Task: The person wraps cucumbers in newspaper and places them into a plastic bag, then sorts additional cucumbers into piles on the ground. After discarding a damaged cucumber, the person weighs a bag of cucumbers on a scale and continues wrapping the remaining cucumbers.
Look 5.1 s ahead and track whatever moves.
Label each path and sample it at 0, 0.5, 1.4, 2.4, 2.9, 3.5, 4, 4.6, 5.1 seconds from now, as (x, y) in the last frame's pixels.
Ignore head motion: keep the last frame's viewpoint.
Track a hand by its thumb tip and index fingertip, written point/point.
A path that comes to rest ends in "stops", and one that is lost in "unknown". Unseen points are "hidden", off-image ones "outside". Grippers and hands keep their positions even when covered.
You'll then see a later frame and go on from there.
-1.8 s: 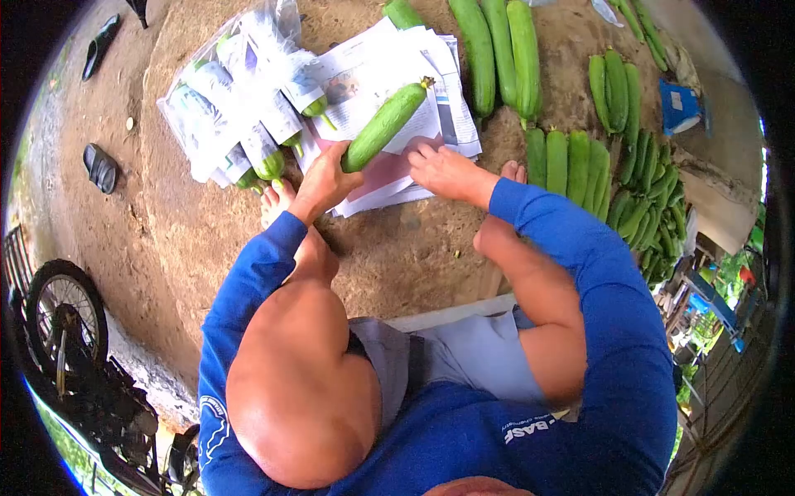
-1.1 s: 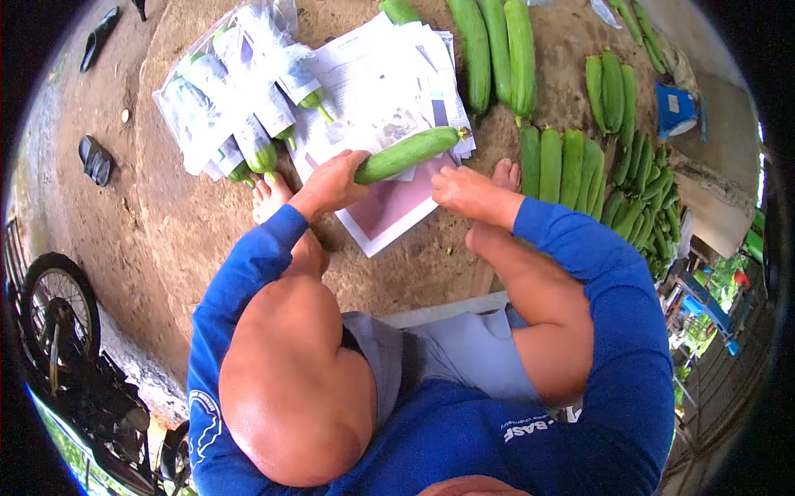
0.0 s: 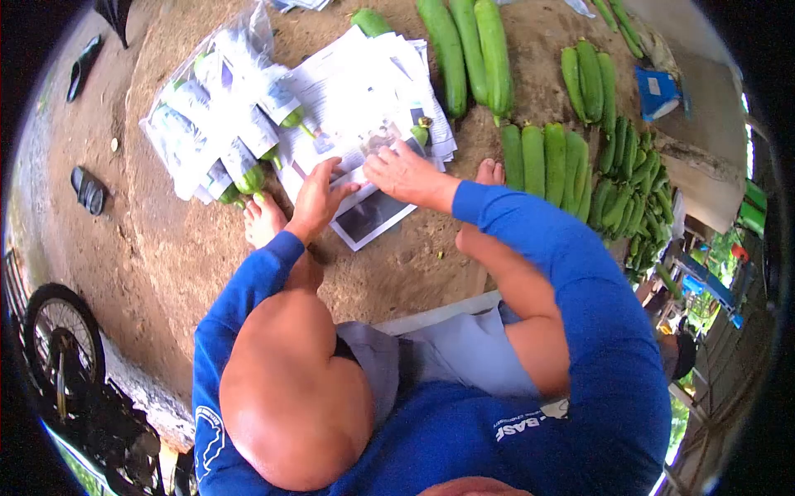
green cucumber: (370, 164) (368, 191) (268, 135) (204, 184) hidden hidden hidden hidden hidden
newspaper sheet with pink picture: (370, 159) (377, 193) (268, 135) (204, 184) hidden hidden hidden hidden hidden
green cucumber: (448, 53) (448, 53) (448, 53) (448, 53) (448, 53) (448, 53) (457, 52) (357, 134) (359, 143)
newspaper sheet with dark portrait advert: (370, 208) (370, 208) (370, 208) (370, 208) (370, 208) (370, 208) (370, 208) (370, 208) (346, 167)
left hand: (356, 183)/(341, 163) (355, 194)/(358, 164) (292, 159)/(316, 124) (183, 188)/(171, 164) (190, 183)/(184, 172) (232, 182)/(215, 166) (340, 172)/(339, 157) (366, 179)/(355, 145) (349, 185)/(339, 152)
right hand: (380, 178)/(376, 170) (366, 191)/(360, 183) (312, 192)/(314, 133) (199, 208)/(212, 176) (205, 195)/(202, 193) (452, 64)/(469, 70) (454, 61)/(468, 77) (421, 188)/(415, 171) (407, 207)/(409, 202)

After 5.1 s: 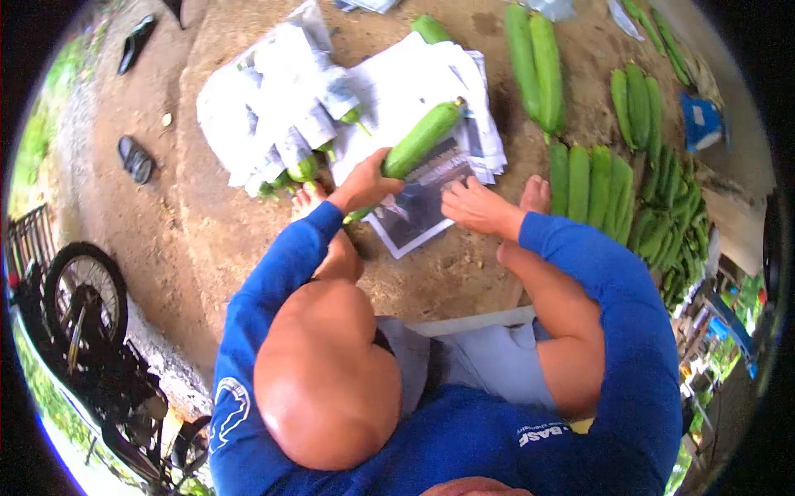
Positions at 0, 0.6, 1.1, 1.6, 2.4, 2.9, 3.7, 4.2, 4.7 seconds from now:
green cucumber: (414, 146) (424, 173) (413, 196) (420, 169) (370, 139) (348, 169) (284, 167) hidden hidden
newspaper sheet with dark portrait advert: (400, 167) (411, 175) (414, 187) (415, 169) (378, 138) (363, 161) (301, 161) hidden hidden
left hand: (400, 186)/(393, 152) (405, 209)/(401, 172) (413, 188)/(401, 188) (406, 183)/(402, 163) (393, 176)/(398, 145) (343, 172)/(375, 135) (235, 160)/(226, 138) (232, 157)/(226, 135) (270, 162)/(245, 145)
right hand: (454, 213)/(457, 209) (471, 227)/(469, 224) (445, 165)/(432, 155) (428, 180)/(422, 173) (426, 135)/(416, 124) (373, 210)/(379, 184) (290, 192)/(309, 169) (237, 175)/(232, 155) (433, 128)/(438, 127)

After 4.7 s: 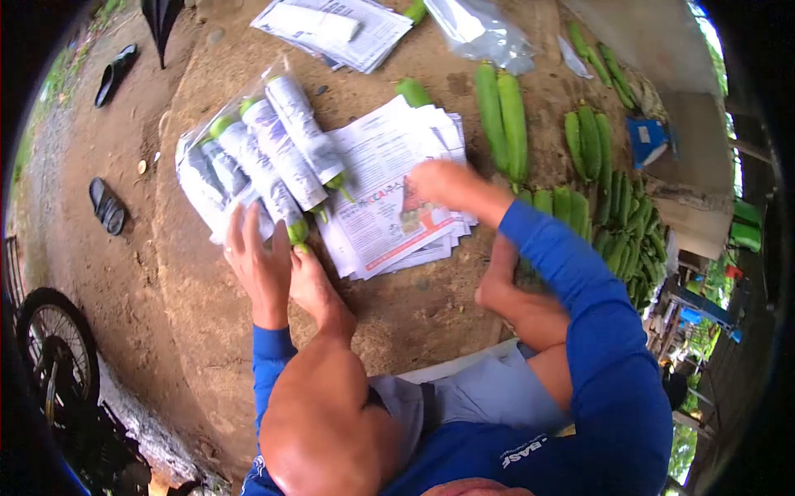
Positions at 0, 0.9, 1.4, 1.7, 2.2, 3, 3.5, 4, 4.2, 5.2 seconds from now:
wide green cucumber: (414, 93) (481, 117) (428, 222) (398, 214) (385, 218) (381, 224) (520, 171) (587, 229) (579, 234) (580, 221)
left hand: (277, 225)/(253, 205) (369, 269)/(375, 257) (437, 263)/(425, 232) (405, 252)/(395, 232) (388, 251)/(376, 229) (383, 253)/(375, 232) (497, 245)/(487, 203) (344, 286)/(335, 268) (334, 275)/(323, 261) (332, 269)/(324, 256)
right hand: (419, 189)/(423, 188) (482, 125)/(485, 120) (434, 235)/(426, 230) (433, 247)/(426, 234) (424, 240)/(425, 238) (424, 243)/(426, 239) (527, 201)/(510, 196) (590, 245)/(595, 238) (582, 251)/(588, 241) (517, 142)/(528, 144)

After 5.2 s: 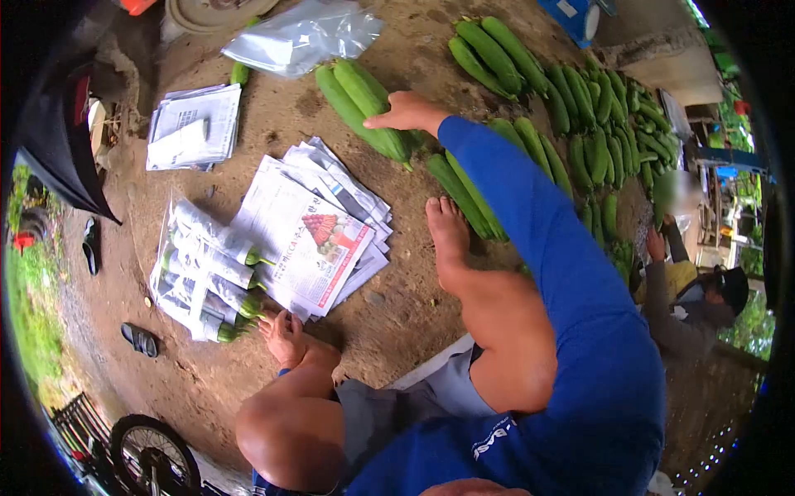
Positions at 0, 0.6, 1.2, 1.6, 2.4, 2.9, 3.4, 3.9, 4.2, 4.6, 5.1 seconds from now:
light green cucumber: (373, 107) (413, 162) (291, 238) (300, 240) (338, 247) (333, 257) (331, 248) (323, 245) (273, 256) (265, 281) (219, 297)
newspaper sheet with red advert: (302, 238) (302, 238) (302, 238) (292, 237) (317, 244) (329, 250) (330, 243) (326, 244) (276, 254) (266, 281) (226, 293)
left hand: (294, 319)/(284, 312) (292, 316)/(282, 310) (304, 268)/(293, 254) (307, 280)/(290, 262) (328, 285)/(313, 259) (315, 257)/(318, 259) (329, 266)/(315, 250) (314, 279)/(291, 253) (283, 278)/(285, 258) (223, 300)/(195, 284) (191, 309)/(181, 300)
right hand: (368, 126)/(395, 113) (423, 190)/(420, 182) (353, 256)/(339, 248) (355, 256)/(351, 254) (380, 254)/(376, 255) (339, 229)/(339, 223) (336, 239)/(328, 233) (310, 202)/(316, 224) (300, 273)/(301, 250) (278, 309)/(289, 287) (219, 314)/(225, 295)

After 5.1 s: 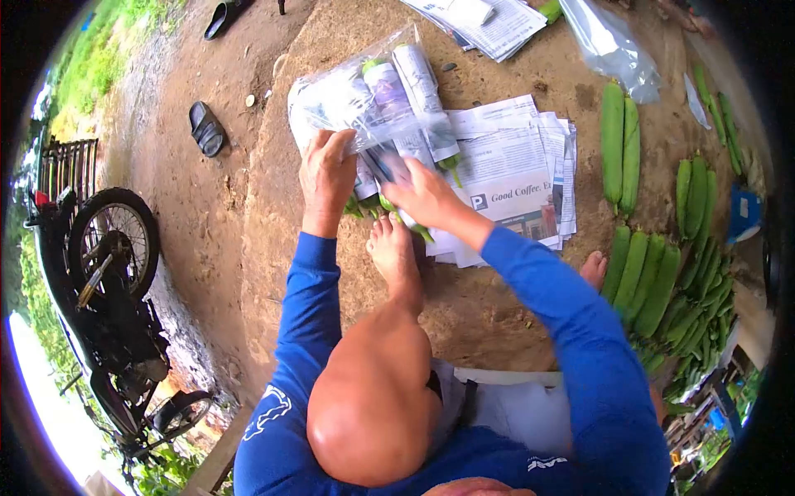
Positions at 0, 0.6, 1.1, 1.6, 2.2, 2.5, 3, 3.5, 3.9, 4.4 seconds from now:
green cucumber: (612, 143) (612, 143) (613, 141) (568, 219) (503, 216) (488, 213) (495, 199) (502, 194) (499, 196) (483, 201)
damaged cucumber with brown scar: hidden hidden hidden hidden (624, 421) (624, 421) (624, 421) (624, 421) (624, 421) (658, 395)
left hand: (350, 151)/(350, 133) (359, 153)/(353, 131) (465, 207)/(470, 190) (574, 245)/(566, 220) (499, 244)/(499, 218) (481, 244)/(480, 211) (488, 233)/(483, 196) (488, 230)/(489, 193) (480, 232)/(481, 193) (575, 283)/(587, 244)
right hand: (387, 187)/(400, 171) (525, 152)/(524, 150) (601, 149)/(623, 140) (586, 236)/(567, 234) (529, 245)/(531, 244) (542, 222)/(551, 221) (549, 219)/(554, 220) (550, 229)/(554, 227) (686, 369)/(699, 351) (652, 422)/(670, 417)

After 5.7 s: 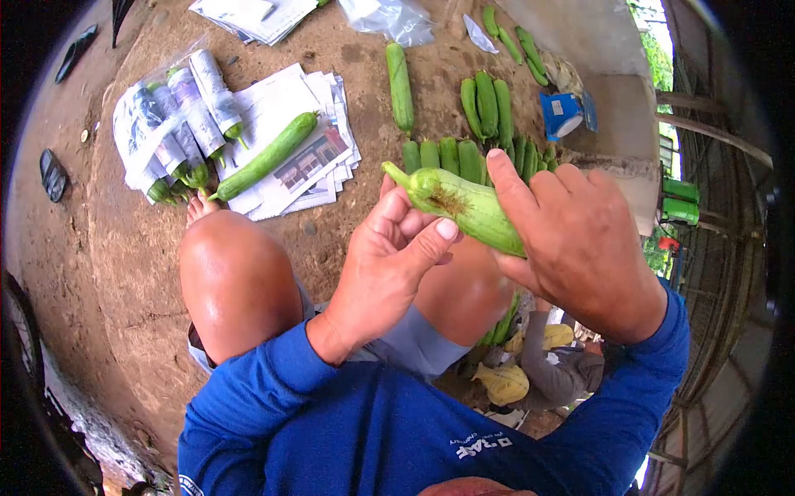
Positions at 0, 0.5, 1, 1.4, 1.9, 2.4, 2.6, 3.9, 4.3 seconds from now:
green cucumber: (267, 159) (267, 159) (267, 159) (267, 159) (267, 159) (267, 159) (267, 159) (281, 147) (297, 142)
damaged cucumber with brown scar: (470, 208) (480, 195) (483, 158) (471, 157) (513, 164) (445, 322) (425, 308) hidden hidden
left hand: (452, 223)/(447, 190) (455, 223)/(446, 190) (478, 259)/(444, 193) (477, 254)/(465, 201) (460, 272)/(449, 222) (453, 286)/(420, 233) (404, 290)/(386, 243) (267, 181)/(259, 150) (280, 177)/(275, 146)
right hand: (513, 256)/(506, 167) (520, 244)/(522, 175) (527, 148)/(502, 125) (514, 172)/(501, 150) (526, 181)/(547, 177) (459, 297)/(467, 300) (435, 295)/(442, 301) (321, 170)/(322, 168) (326, 175)/(328, 174)

